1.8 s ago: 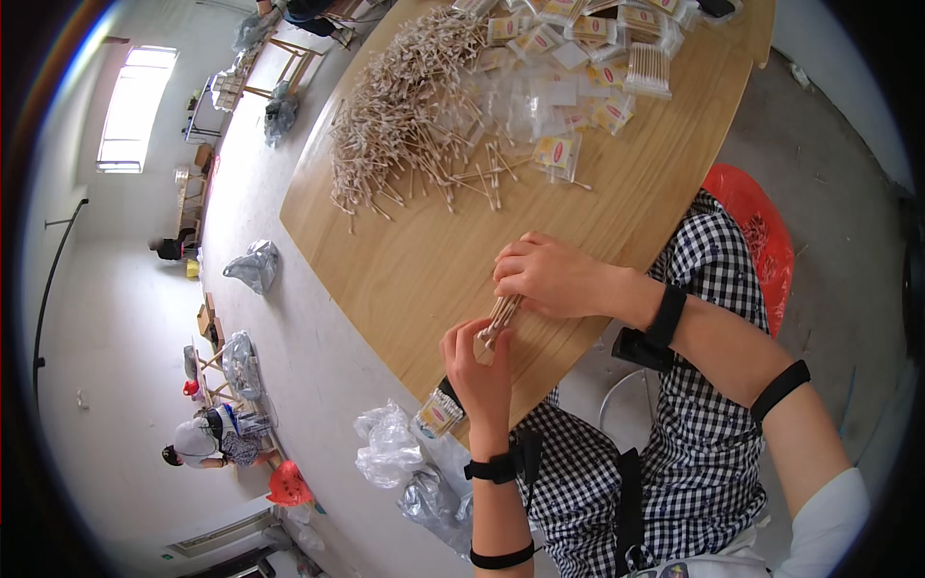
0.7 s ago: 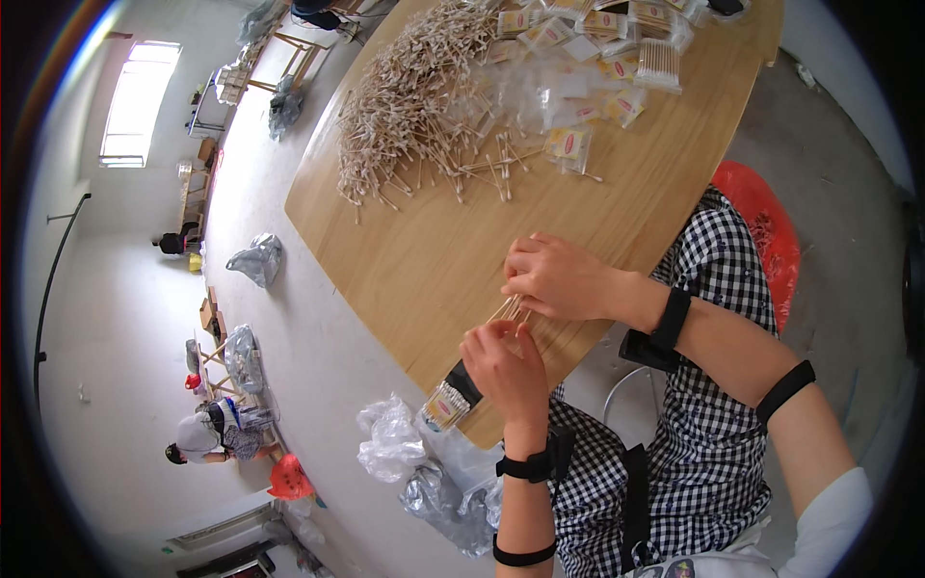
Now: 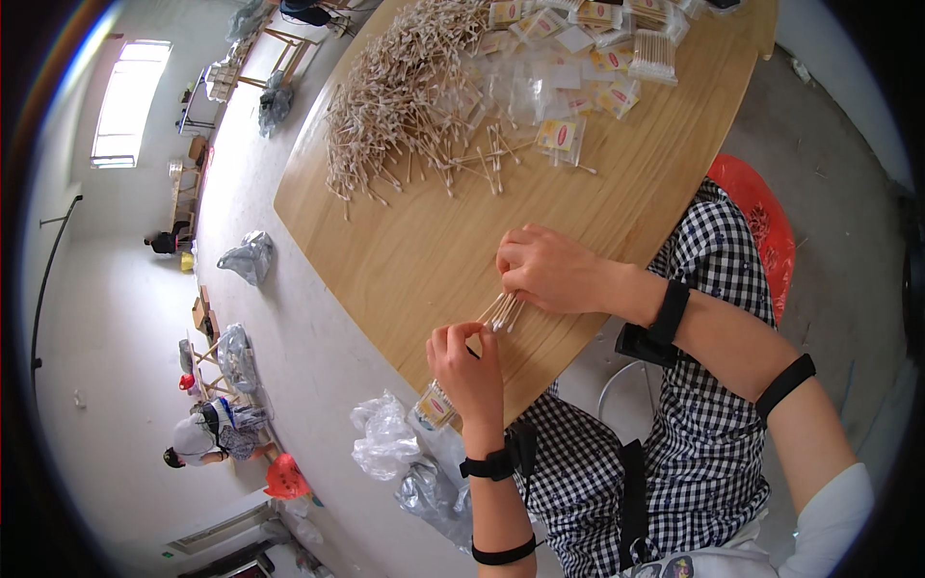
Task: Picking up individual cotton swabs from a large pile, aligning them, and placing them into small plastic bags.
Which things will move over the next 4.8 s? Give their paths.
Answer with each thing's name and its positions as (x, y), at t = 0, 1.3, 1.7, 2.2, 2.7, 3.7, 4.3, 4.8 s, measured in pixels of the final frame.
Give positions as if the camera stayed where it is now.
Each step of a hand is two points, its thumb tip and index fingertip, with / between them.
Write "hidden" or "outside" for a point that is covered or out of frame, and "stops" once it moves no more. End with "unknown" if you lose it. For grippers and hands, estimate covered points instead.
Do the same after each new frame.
bunch of cotton swabs: (504, 309) (519, 296) (523, 283) (553, 304) (519, 311) (529, 302) (538, 314) (515, 284)
left hand: (488, 331)/(480, 334) (488, 302)/(488, 299) (578, 286)/(499, 272) (630, 325)/(545, 296) (617, 334)/(537, 302) (573, 327)/(507, 300) (592, 341)/(521, 309) (571, 289)/(484, 271)
right hand: (520, 298)/(521, 294) (779, 196)/(777, 191) (749, 190)/(739, 161) (493, 162)/(496, 130) (528, 283)/(523, 277) (560, 268)/(552, 264) (525, 286)/(518, 286) (576, 232)/(567, 230)

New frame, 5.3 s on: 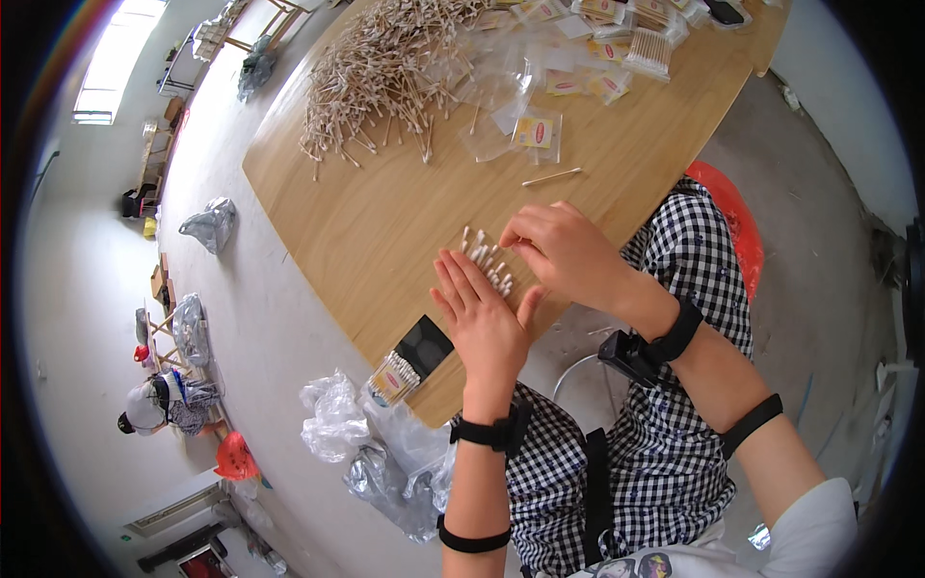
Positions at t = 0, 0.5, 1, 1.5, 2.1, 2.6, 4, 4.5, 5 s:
bunch of cotton swabs: (484, 266) (480, 273) (473, 290) (474, 298) (475, 294) (495, 290) (496, 278) stops
left hand: (543, 288)/(457, 255) (540, 300)/(456, 259) (404, 346)/(392, 314) (397, 320)/(395, 280) (435, 314)/(393, 286) (549, 296)/(458, 273) (558, 299)/(464, 266) unknown
right hand: (519, 247)/(515, 244) (507, 241)/(504, 234) (471, 212)/(463, 201) (479, 230)/(456, 227) (482, 240)/(472, 228) (498, 265)/(499, 260) (538, 277)/(532, 274) stops

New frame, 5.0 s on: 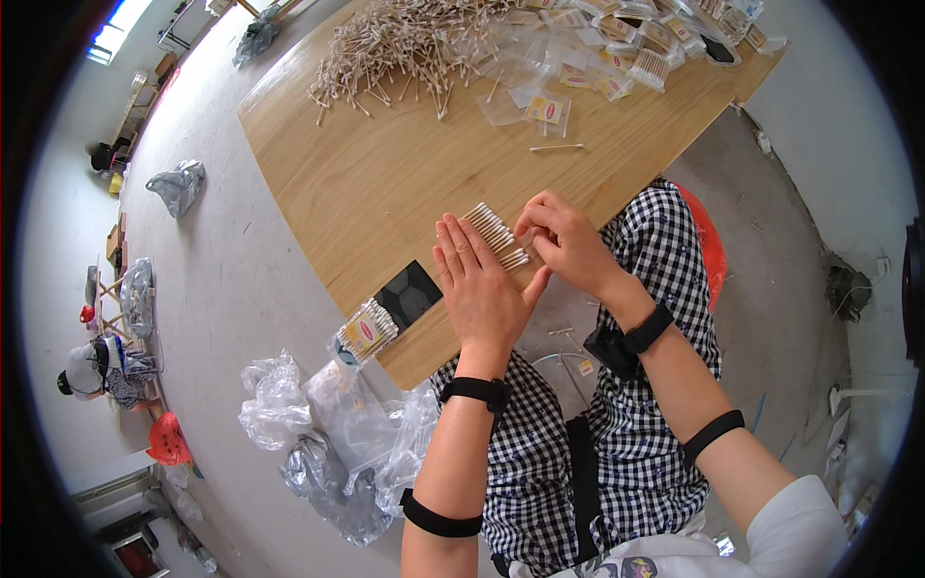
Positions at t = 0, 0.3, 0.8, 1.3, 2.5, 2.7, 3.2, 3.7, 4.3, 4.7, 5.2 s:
bunch of cotton swabs: (491, 241) (490, 241) (491, 240) (492, 239) (496, 244) (507, 259) (489, 257) (479, 268) (473, 274) (475, 276) (488, 263)
small bunch of spare cotton swabs: hidden hidden hidden hidden (477, 217) (453, 210) (458, 190) stops
single cotton swab: hidden hidden hidden hidden hidden hidden hidden hidden hidden (484, 270) (652, 160)
right hand: (538, 235)/(529, 237) (538, 237)/(525, 237) (536, 235)/(522, 232) (525, 229)/(515, 225) (509, 224)/(507, 218) (482, 205)/(482, 198) (523, 226)/(503, 211) (513, 222)/(489, 209) (496, 265)/(501, 258) (503, 270)/(502, 255) (669, 178)/(671, 170)

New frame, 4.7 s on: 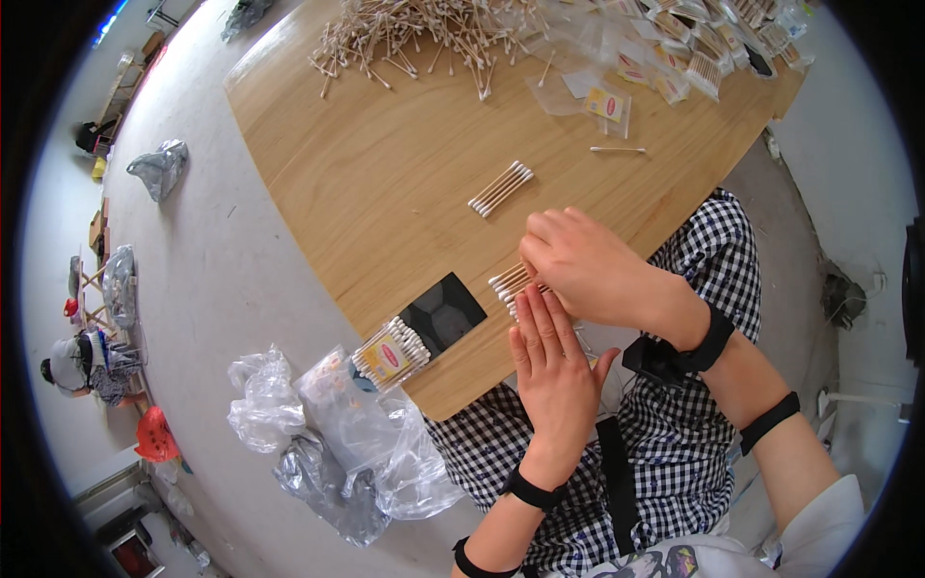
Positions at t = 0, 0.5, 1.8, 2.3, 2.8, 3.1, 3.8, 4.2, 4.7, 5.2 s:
bunch of cotton swabs: (516, 286) (537, 276) (525, 283) (548, 273) (548, 273) (521, 283) (527, 281) stops
single cotton swab: (526, 280) (721, 179) hidden hidden hidden hidden hidden hidden hidden hidden
single cotton swab: hidden hidden hidden hidden hidden hidden (534, 287) (760, 214) hidden hidden
left hand: (613, 351)/(545, 297) (527, 311)/(469, 274) (486, 330)/(480, 332) (492, 313)/(508, 272) (476, 295)/(471, 287) (545, 350)/(526, 308) (562, 353)/(523, 301) (527, 352)/(490, 299) (488, 226)/(480, 220) (491, 208)/(485, 208)
right hand: (548, 282)/(549, 264) (736, 201)/(739, 194) (523, 275)/(543, 251) (601, 209)/(628, 195) (574, 258)/(584, 243) (541, 297)/(542, 283) (568, 282)/(571, 265) (773, 221)/(777, 217) (720, 217)/(722, 202) (645, 234)/(649, 229)

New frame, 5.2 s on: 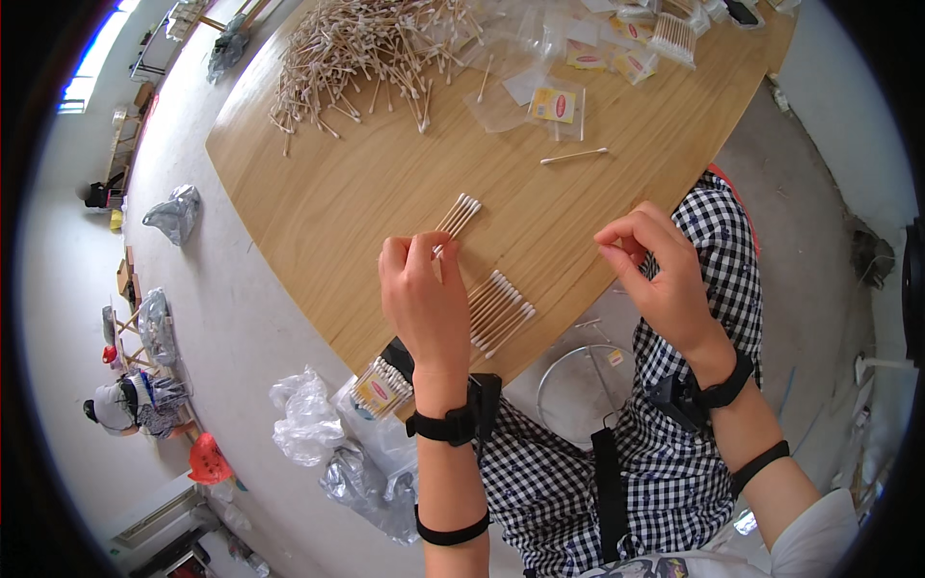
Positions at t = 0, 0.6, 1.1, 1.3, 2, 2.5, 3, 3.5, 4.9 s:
left hand: (450, 243)/(444, 244) (453, 309)/(453, 297) (418, 336)/(406, 288) (437, 332)/(400, 297) (411, 383)/(390, 337) (406, 365)/(396, 306) (465, 352)/(413, 300) (573, 320)/(468, 286) unknown
right hand: (610, 250)/(613, 244) (589, 259)/(591, 253) (495, 258)/(480, 236) (480, 213)/(459, 186) (564, 224)/(535, 218) (527, 250)/(487, 233) (530, 241)/(497, 233) (565, 279)/(555, 292) (545, 271)/(534, 280)

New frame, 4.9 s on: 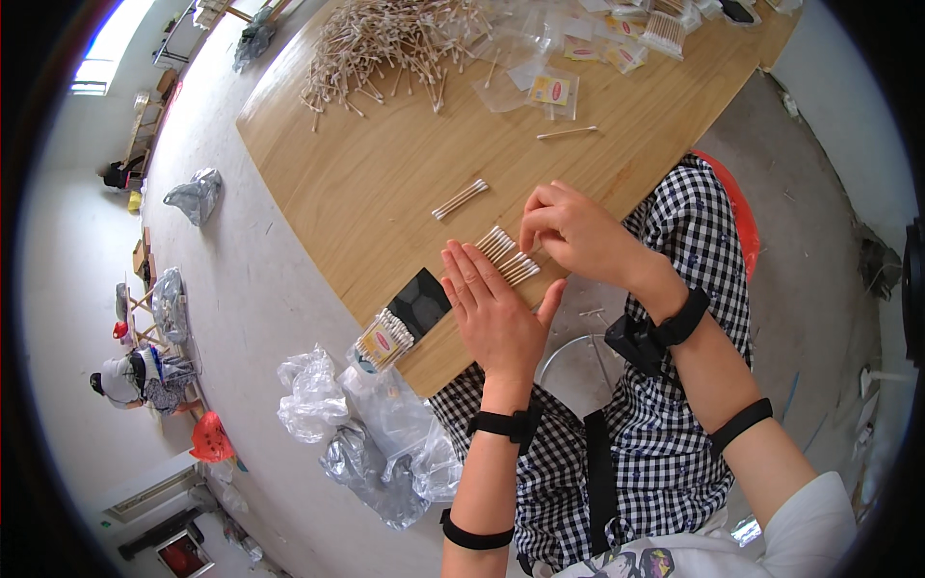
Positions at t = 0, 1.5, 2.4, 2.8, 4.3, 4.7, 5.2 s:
bunch of cotton swabs: (502, 260) (506, 259) (456, 290) (433, 300) (416, 319) (403, 332) (407, 330)
small plastic bag of swabs with yellow label: (383, 341) (383, 341) (383, 341) (383, 341) (416, 333) (414, 335) (407, 338)
right hand: (543, 239)/(532, 246) (536, 232)/(518, 228) (448, 257)/(422, 222) (427, 267)/(411, 228) (406, 282)/(382, 256) (389, 296)/(367, 271) (404, 279)/(391, 264)

